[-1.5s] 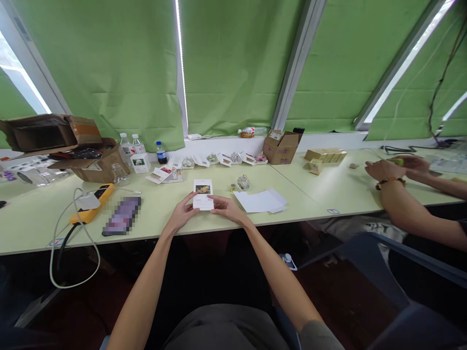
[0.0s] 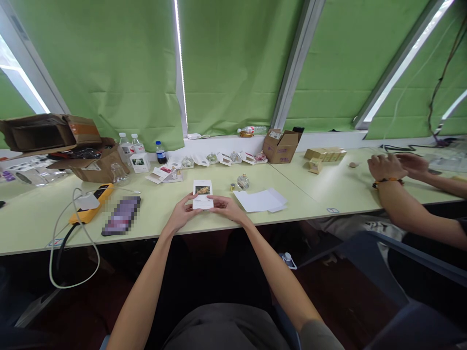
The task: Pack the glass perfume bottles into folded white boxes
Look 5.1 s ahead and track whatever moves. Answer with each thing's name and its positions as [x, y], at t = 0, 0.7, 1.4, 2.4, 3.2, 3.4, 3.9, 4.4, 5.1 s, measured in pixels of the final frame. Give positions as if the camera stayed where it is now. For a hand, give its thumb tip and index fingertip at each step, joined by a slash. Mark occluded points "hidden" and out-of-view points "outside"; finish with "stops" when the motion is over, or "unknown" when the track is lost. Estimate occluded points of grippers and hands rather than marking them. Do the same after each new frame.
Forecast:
left hand: [201, 210]/[199, 196] [201, 209]/[200, 196] [201, 209]/[201, 197] [199, 205]/[193, 190] [201, 208]/[202, 194] [202, 209]/[194, 189] [198, 204]/[194, 193] [198, 204]/[195, 193] [199, 206]/[190, 190]

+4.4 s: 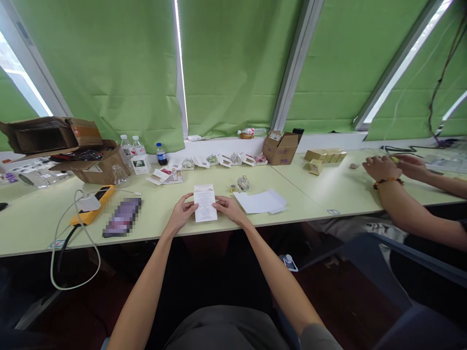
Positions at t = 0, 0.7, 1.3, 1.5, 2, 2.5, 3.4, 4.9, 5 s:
white perfume box with picture: [205, 202] [203, 199] [194, 191] [187, 193] [181, 194] [169, 195] [163, 197] stops
unfolded white box blank: [260, 202] [260, 202] [260, 202] [260, 202] [260, 202] [260, 202] [264, 202] [209, 203] [205, 202]
left hand: [198, 205]/[195, 194] [199, 207]/[191, 191] [191, 202]/[187, 192] [183, 202]/[181, 192] [190, 206]/[187, 198] [188, 206]/[173, 196] [197, 206]/[194, 213] [194, 207]/[184, 195] [194, 207]/[181, 193]
right hand: [214, 206]/[211, 197] [213, 209]/[213, 193] [213, 208]/[210, 203] [213, 208]/[210, 203] [214, 208]/[210, 204] [214, 211]/[210, 208] [238, 202]/[239, 196] [206, 212]/[208, 213] [207, 212]/[205, 213]

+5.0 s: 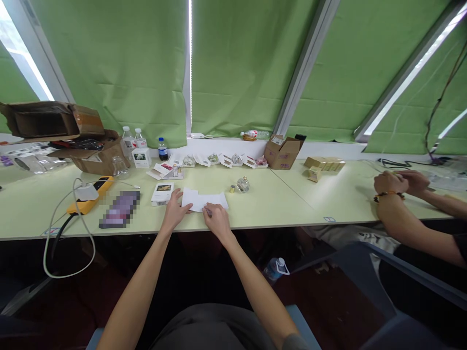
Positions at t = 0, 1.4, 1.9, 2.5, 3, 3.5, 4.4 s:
unfolded white box blank: [205, 200] [201, 190] [203, 188] [200, 184] stops
left hand: [194, 204]/[181, 189] [193, 195]/[191, 194] [196, 194]/[194, 190] [194, 192]/[191, 188] [191, 190]/[187, 187] [189, 188]/[186, 187] [181, 188]/[180, 185]
right hand: [206, 210]/[204, 211] [216, 192]/[217, 195] [218, 190]/[219, 195] [217, 190]/[218, 191] [215, 198]/[215, 196] [218, 190]/[218, 193] [220, 189]/[220, 193]

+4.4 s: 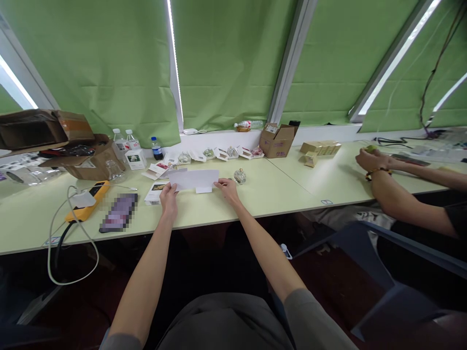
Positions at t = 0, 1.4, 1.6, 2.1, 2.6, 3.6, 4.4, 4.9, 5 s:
unfolded white box blank: [194, 180] [194, 183] [194, 183] [193, 183] [194, 182] [196, 184] [198, 185] [203, 186] [203, 187]
right hand: [216, 183]/[216, 187] [216, 189]/[216, 193] [215, 189]/[215, 193] [212, 191]/[214, 195] stops

